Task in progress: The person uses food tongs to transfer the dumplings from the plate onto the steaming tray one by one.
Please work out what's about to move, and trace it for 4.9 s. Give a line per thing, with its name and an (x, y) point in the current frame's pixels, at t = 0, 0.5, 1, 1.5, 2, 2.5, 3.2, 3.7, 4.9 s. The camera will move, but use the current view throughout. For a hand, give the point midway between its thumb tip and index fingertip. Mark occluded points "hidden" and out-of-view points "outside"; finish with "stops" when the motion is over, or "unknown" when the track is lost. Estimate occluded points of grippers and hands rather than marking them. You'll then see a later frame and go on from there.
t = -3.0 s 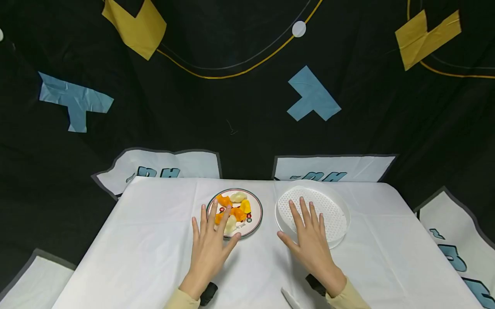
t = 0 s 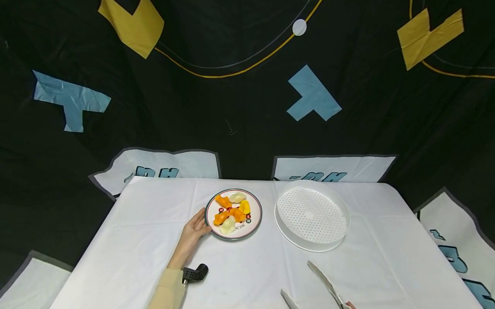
white food tongs: (326, 296) (315, 285) (305, 273) (294, 261) (274, 243) (264, 237) (260, 232) (260, 233) (258, 237)

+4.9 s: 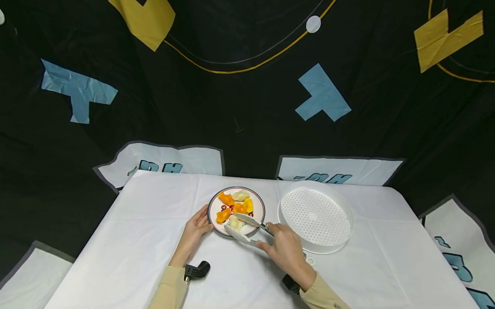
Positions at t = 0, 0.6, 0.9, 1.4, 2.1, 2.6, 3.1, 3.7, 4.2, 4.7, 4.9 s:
white food tongs: (261, 236) (262, 234) (266, 231) (283, 219) (326, 210) (336, 210) (337, 209) (336, 208) (333, 204) (322, 203) (312, 207)
white dumpling: (236, 222) (235, 224) (237, 220) (256, 209) (300, 196) (311, 196) (314, 197) (313, 198) stops
right hand: (256, 233) (257, 230) (259, 227) (279, 216) (321, 208) (329, 206) (330, 205) (331, 204) (329, 201) (316, 201) (308, 204)

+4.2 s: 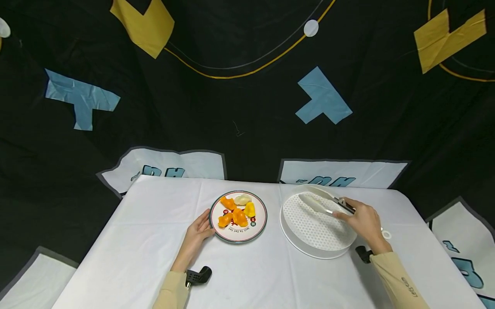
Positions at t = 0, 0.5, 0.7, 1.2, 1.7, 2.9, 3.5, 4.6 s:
white food tongs: (336, 208) (324, 206) (315, 211) (285, 221) (271, 226) (276, 225) (302, 218) (329, 215)
orange dumpling: (239, 218) (239, 218) (239, 218) (239, 218) (239, 218) (245, 217) (270, 206) (300, 202)
right hand: (331, 205) (318, 205) (311, 208) (282, 219) (266, 223) (270, 223) (297, 216) (324, 213)

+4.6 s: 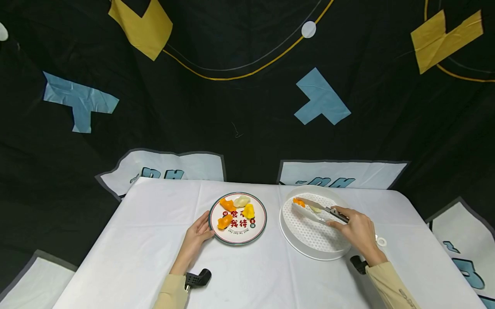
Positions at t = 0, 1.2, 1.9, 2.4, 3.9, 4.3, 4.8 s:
white food tongs: (329, 216) (326, 216) (299, 218) (281, 220) (280, 216) (297, 213) (323, 215)
yellow dumpling: (248, 211) (248, 211) (248, 211) (248, 211) (255, 209) (271, 203) (296, 203)
right hand: (324, 214) (322, 213) (294, 215) (275, 219) (274, 214) (292, 211) (317, 212)

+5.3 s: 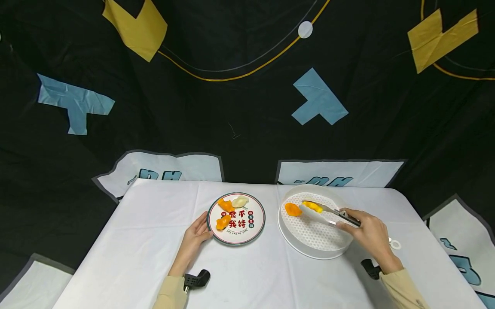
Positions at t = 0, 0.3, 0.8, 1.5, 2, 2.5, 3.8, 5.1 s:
white food tongs: (340, 220) (352, 221) (358, 223) (355, 222) (340, 216) (316, 211) (270, 201) (271, 203)
yellow dumpling: (312, 207) (326, 207) (334, 211) (330, 215) stops
right hand: (333, 216) (346, 218) (352, 221) (349, 218) (334, 212) (311, 207) (264, 198) (263, 201)

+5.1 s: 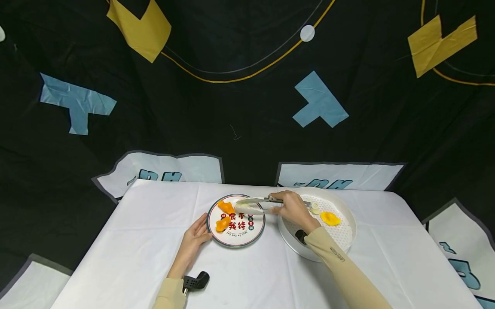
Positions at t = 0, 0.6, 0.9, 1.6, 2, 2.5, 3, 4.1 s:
white food tongs: (271, 205) (271, 208) (272, 208) (282, 205) (305, 207) (326, 216) (354, 232) (360, 237)
white dumpling: (243, 206) (244, 208) (245, 206) (255, 204) (276, 203) (295, 210) (321, 223) (326, 235)
right hand: (263, 202) (264, 205) (263, 205) (274, 203) (296, 206) (318, 215) (344, 229) (351, 233)

